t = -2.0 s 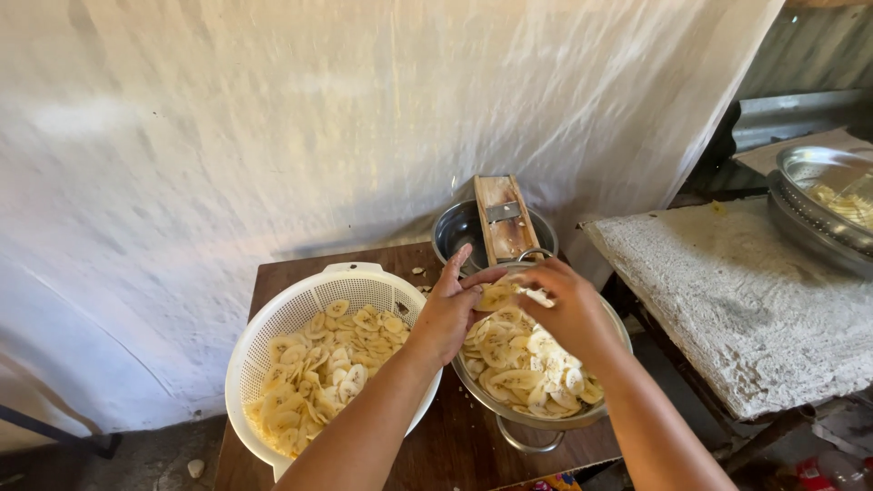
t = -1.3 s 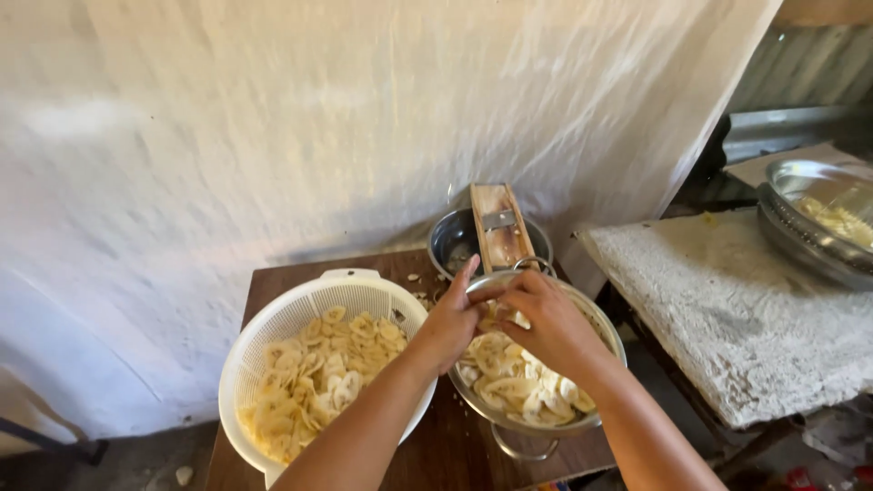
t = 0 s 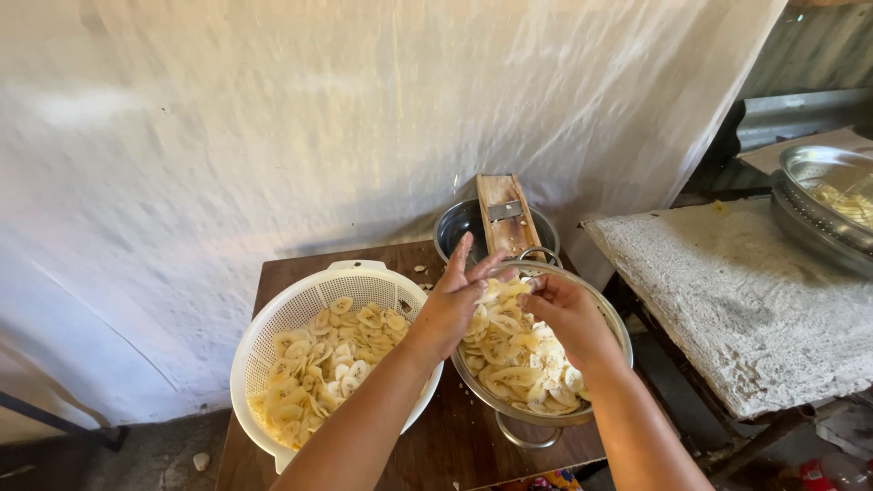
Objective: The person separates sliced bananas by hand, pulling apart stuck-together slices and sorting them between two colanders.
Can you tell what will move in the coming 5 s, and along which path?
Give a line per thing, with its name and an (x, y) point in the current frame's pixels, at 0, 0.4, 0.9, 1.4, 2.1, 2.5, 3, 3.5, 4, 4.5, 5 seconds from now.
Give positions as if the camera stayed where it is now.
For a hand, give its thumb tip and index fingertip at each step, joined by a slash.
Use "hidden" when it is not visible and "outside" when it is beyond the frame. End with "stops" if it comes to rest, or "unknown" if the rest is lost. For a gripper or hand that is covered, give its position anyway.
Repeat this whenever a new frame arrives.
handful of banana slices: hidden hidden hidden (351, 378) (356, 376) (349, 335) (422, 300) (494, 299) (502, 329) (494, 337) (491, 331)
left hand: (482, 285)/(465, 236) (505, 261)/(485, 218) (389, 301)/(395, 282) (363, 393)/(355, 368) (355, 385)/(359, 364) (343, 322)/(350, 311) (423, 292)/(423, 284) (498, 309)/(498, 286) (504, 332)/(509, 297) (498, 342)/(510, 306) (493, 331)/(509, 298)
right hand: (520, 297)/(519, 293) (534, 286)/(531, 279) (552, 346)/(547, 335) (532, 357)/(529, 346) (532, 360)/(531, 350) (520, 362)/(516, 349) (452, 311)/(450, 286) (516, 307)/(514, 286) (532, 306)/(532, 279) (541, 275)/(535, 255) (526, 308)/(516, 294)

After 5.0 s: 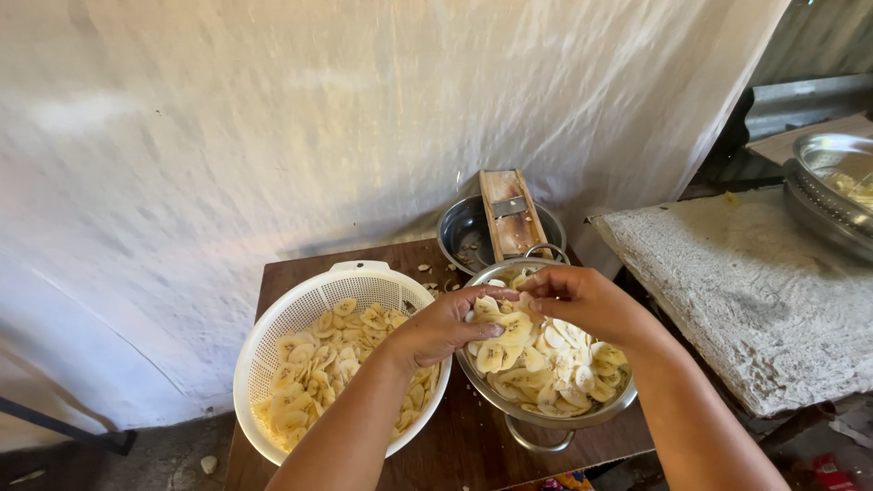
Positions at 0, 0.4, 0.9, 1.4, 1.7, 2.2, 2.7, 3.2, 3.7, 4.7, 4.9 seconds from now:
left hand: (501, 332)/(517, 298) (495, 320)/(513, 294) (492, 319)/(508, 292) (494, 326)/(510, 296) (493, 328)/(511, 296) (488, 325)/(507, 289) (495, 324)/(509, 286) (490, 329)/(508, 290) (498, 322)/(510, 288) stops
right hand: (534, 307)/(524, 294) (578, 294)/(575, 284) (541, 342)/(517, 312) (537, 357)/(511, 324) (528, 356)/(513, 322) (567, 289)/(567, 276) (520, 337)/(516, 316) (561, 283)/(559, 275) (523, 328)/(526, 299) (596, 324)/(592, 315) (561, 331)/(555, 312)

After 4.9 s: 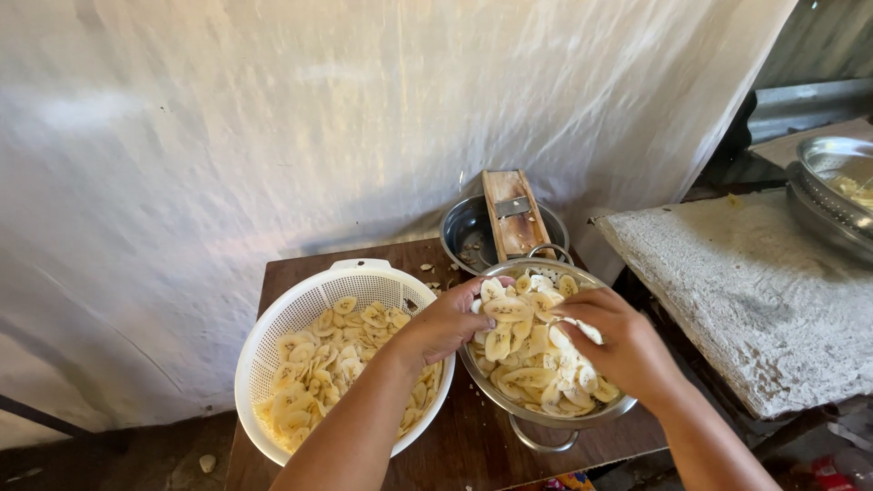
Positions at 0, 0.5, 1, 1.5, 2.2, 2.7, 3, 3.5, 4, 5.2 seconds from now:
handful of banana slices: (503, 316) (504, 322) (505, 325) (514, 328) (513, 334) (509, 327) (503, 318) (503, 321) (511, 329) (507, 316)
left hand: (496, 323)/(510, 282) (502, 330)/(518, 297) (510, 317)/(523, 302) (503, 331)/(519, 300) (510, 333)/(525, 309) (507, 325)/(520, 301) (510, 331)/(518, 304) (510, 323)/(517, 306) (506, 337)/(516, 296) (496, 302)/(505, 280)
right hand: (564, 330)/(558, 311) (522, 335)/(519, 315) (525, 333)/(520, 310) (595, 321)/(592, 304) (546, 325)/(537, 307) (547, 335)/(545, 315) (518, 340)/(511, 310) (523, 343)/(516, 309) (579, 316)/(578, 302) (551, 337)/(551, 324)

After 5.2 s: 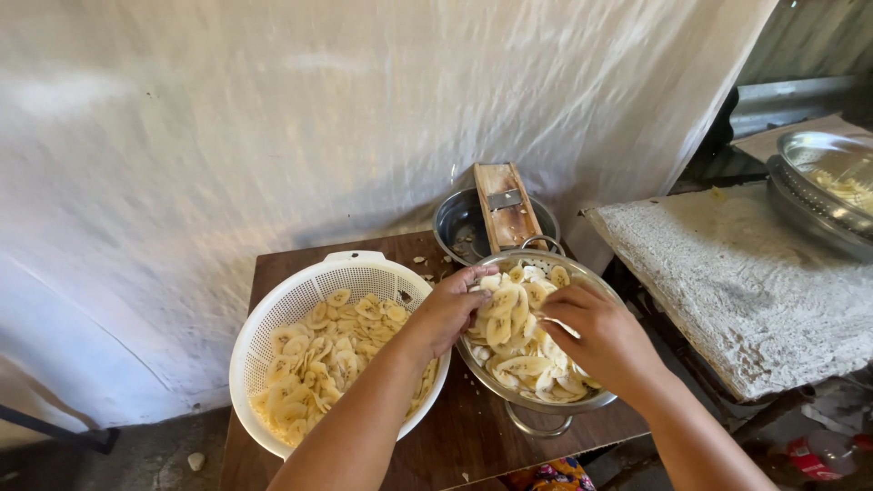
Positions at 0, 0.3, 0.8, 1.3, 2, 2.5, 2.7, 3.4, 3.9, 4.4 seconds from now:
handful of banana slices: (502, 308) (500, 313) (508, 314) (502, 310) (499, 311) (496, 296) (494, 292) (510, 309) stops
left hand: (491, 295)/(499, 272) (506, 314)/(510, 279) (508, 343)/(511, 280) (487, 301)/(504, 271) (476, 292)/(494, 266) (487, 280)/(503, 267) (492, 317)/(495, 266) (497, 313)/(499, 271) (499, 304)/(495, 270) (501, 299)/(503, 282)
right hand: (547, 327)/(546, 315) (525, 333)/(512, 313) (535, 305)/(533, 290) (527, 322)/(532, 297) (552, 331)/(544, 322) (496, 313)/(504, 292) (501, 303)/(507, 287) (560, 278)/(562, 266) (533, 307)/(529, 292) (539, 287)/(534, 272)

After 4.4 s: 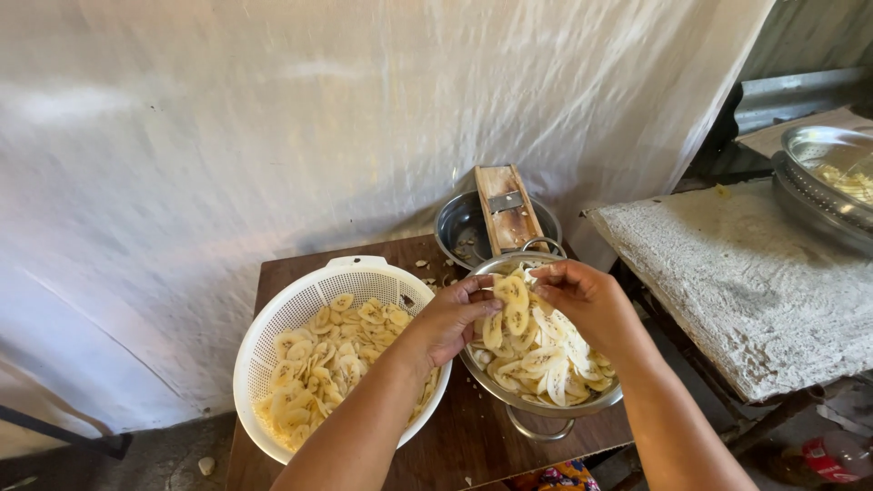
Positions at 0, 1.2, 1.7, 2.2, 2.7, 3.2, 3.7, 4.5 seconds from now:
handful of banana slices: (507, 306) (499, 307) (489, 303) (483, 295) (479, 304) (478, 296) (483, 301) (489, 302)
left hand: (499, 302)/(502, 284) (506, 318)/(504, 287) (493, 298)/(499, 282) (484, 287)/(495, 287) stops
right hand: (537, 289)/(532, 274) (526, 298)/(521, 282) (539, 304)/(537, 295) (504, 315)/(512, 294) (499, 313)/(501, 297) (507, 300)/(506, 288) (543, 299)/(541, 280) (516, 334)/(518, 327)

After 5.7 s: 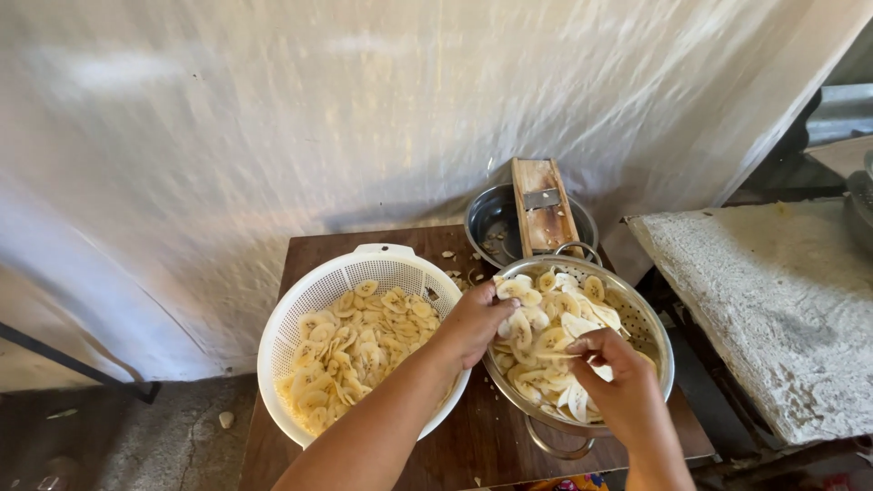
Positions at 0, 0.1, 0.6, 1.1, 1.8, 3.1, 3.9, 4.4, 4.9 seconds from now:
handful of banana slices: (518, 308) (518, 308) (531, 325) (525, 332) (521, 334) (526, 337) (531, 333) (546, 332) (541, 310)
left hand: (517, 301)/(521, 299) (517, 301)/(524, 296) (538, 317)/(543, 322) (534, 317)/(537, 318) (532, 328)/(534, 327) (533, 318)/(539, 316) (535, 317)/(542, 316) (540, 323)/(545, 320) (527, 307)/(534, 301)
right hand: (570, 363)/(571, 353) (589, 364)/(577, 343) (559, 327)/(556, 313) (555, 332)/(550, 314) (575, 334)/(578, 311) (586, 343)/(584, 327) (536, 355)/(548, 346) (555, 346)/(559, 330) (574, 366)/(582, 336)

